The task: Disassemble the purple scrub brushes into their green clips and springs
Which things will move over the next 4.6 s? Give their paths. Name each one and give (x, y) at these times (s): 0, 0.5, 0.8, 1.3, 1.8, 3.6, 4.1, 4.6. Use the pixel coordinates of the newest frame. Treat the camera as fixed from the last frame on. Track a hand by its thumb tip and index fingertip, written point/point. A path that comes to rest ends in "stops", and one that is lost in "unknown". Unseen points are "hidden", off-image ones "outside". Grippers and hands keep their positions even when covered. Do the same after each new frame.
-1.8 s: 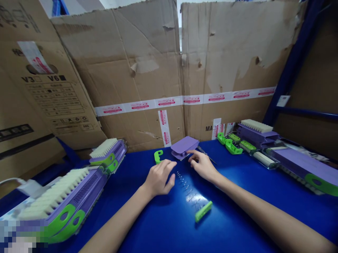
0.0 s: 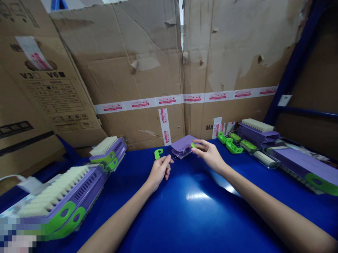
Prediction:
green slotted plastic insert: (196, 146) (229, 146) (257, 149) (257, 150) (258, 151) (265, 157) stops
metal spring: (174, 158) (175, 159) (175, 159) (176, 159) (176, 159) (235, 170) hidden hidden
left hand: (171, 155)/(172, 162) (173, 156)/(174, 164) (173, 156)/(174, 163) (173, 157)/(173, 164) (177, 161)/(175, 161) (165, 158)/(166, 158) (165, 159)/(165, 157) (164, 161)/(163, 158)
right hand: (191, 148)/(191, 141) (224, 149)/(224, 143) (254, 150)/(258, 149) (258, 153)/(263, 157) (254, 150)/(260, 153) (244, 181)/(242, 174) unknown

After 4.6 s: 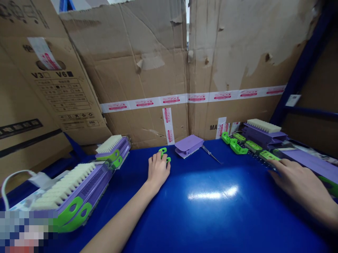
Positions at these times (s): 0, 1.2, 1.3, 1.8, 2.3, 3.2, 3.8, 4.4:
green U-shaped clip: (165, 155) (213, 185) (226, 181) (249, 161) (247, 157) (253, 160) stops
left hand: (167, 161)/(166, 157) (183, 171)/(183, 166) (183, 169)/(182, 166) (182, 168)/(181, 165) (182, 168)/(181, 164) (178, 166)/(177, 166) stops

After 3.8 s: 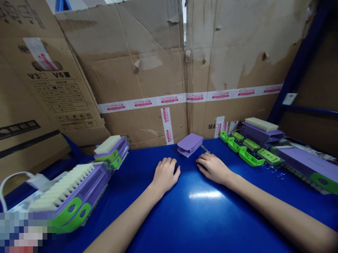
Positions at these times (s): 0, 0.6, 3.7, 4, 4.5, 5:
purple scrub brush with green clip: (308, 166) (308, 166) (276, 158) (215, 178) (177, 167) (175, 164)
clear plastic cap: hidden hidden (246, 143) (196, 167) (162, 161) (157, 155)
white and green brush tip: hidden hidden (252, 139) (198, 162) (164, 159) (160, 153)
left hand: (177, 166)/(176, 165) (177, 166)/(176, 166) (178, 167)/(176, 167) (176, 163)/(176, 155) (188, 176)/(187, 158) (183, 171)/(177, 162)
right hand: (198, 164)/(196, 163) (199, 165)/(196, 164) (263, 154)/(268, 141) (207, 175)/(207, 162) (187, 153)/(181, 146) (191, 149)/(191, 139)

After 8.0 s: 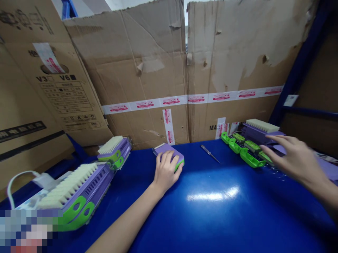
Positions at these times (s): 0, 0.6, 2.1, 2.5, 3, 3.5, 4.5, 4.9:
purple scrub brush with green clip: (170, 155) (167, 152) (187, 153) (189, 152) (190, 155) (189, 158) (192, 154) (192, 155)
clear plastic cap: (158, 149) (155, 147) (173, 148) (175, 152) (175, 160) (175, 163) (170, 159) (170, 161)
small screwdriver: (210, 153) (204, 147) (222, 148) stops
white and green brush tip: (160, 146) (157, 144) (174, 146) (176, 150) (174, 160) (175, 162) (179, 155) (178, 157)
left hand: (181, 163)/(179, 158) (177, 160)/(168, 151) (186, 171)/(185, 155) (178, 163)/(173, 147) (179, 166)/(175, 146) (175, 167)/(178, 149) (176, 163)/(168, 154) (175, 164)/(171, 153)
right hand: (254, 146)/(255, 136) (194, 162)/(192, 157) (201, 150)/(200, 141) (197, 158)/(198, 145) (199, 160)/(194, 144) (196, 161)/(185, 149) (201, 160)/(193, 144) (201, 161)/(191, 146)

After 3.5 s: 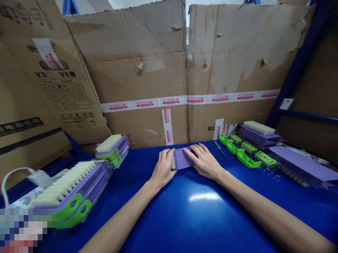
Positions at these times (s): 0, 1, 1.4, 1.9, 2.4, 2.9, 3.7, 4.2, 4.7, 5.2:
purple scrub brush with green clip: (186, 158) (190, 154) (190, 155) (188, 157) (186, 159) (185, 157) (185, 159) (187, 157) (180, 150) (174, 151)
clear plastic cap: (173, 162) (168, 158) (168, 160) (164, 160) (160, 160) (154, 161) stops
small screwdriver: (220, 148) (220, 148) (220, 148) (220, 148) (220, 148) (220, 148) (210, 150) (206, 151) (204, 146) (200, 149)
white and green brush tip: (173, 162) (177, 155) (176, 156) (174, 158) (178, 164) (185, 170) (196, 172) (200, 167) (196, 152) (189, 150)
left hand: (173, 166)/(176, 149) (174, 163)/(166, 153) (173, 164)/(169, 153) (177, 166)/(173, 150) (179, 170)/(179, 156) (184, 176)/(187, 162) (185, 172)/(189, 162) (192, 171)/(196, 159) (192, 156)/(192, 146) (189, 152)/(183, 147)
right hand: (194, 161)/(183, 149) (199, 160)/(191, 144) (199, 161)/(189, 146) (195, 163)/(187, 149) (199, 162)/(188, 146) (203, 160)/(189, 145) (209, 152)/(205, 151) (211, 154)/(211, 154) (207, 147)/(206, 149) (203, 150)/(202, 151)

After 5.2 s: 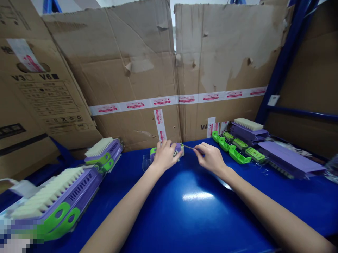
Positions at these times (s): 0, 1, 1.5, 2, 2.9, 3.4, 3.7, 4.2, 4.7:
small screwdriver: (192, 148) (189, 151) (194, 150) (196, 153) stops
white and green brush tip: (182, 150) (182, 151) (182, 150) (185, 145) (200, 146) (203, 149) stops
left hand: (181, 152)/(176, 147) (182, 148)/(182, 145) (183, 147)/(182, 144) (186, 145)/(186, 142) (181, 156)/(180, 149) (167, 161)/(165, 152) (167, 162)/(165, 151) (166, 162)/(164, 150) (164, 161)/(162, 148)
right hand: (195, 149)/(194, 151) (194, 156)/(191, 154) (198, 153)/(194, 143) (199, 156)/(197, 147) (199, 149)/(200, 135) (202, 152)/(203, 140) (202, 153)/(202, 142) stops

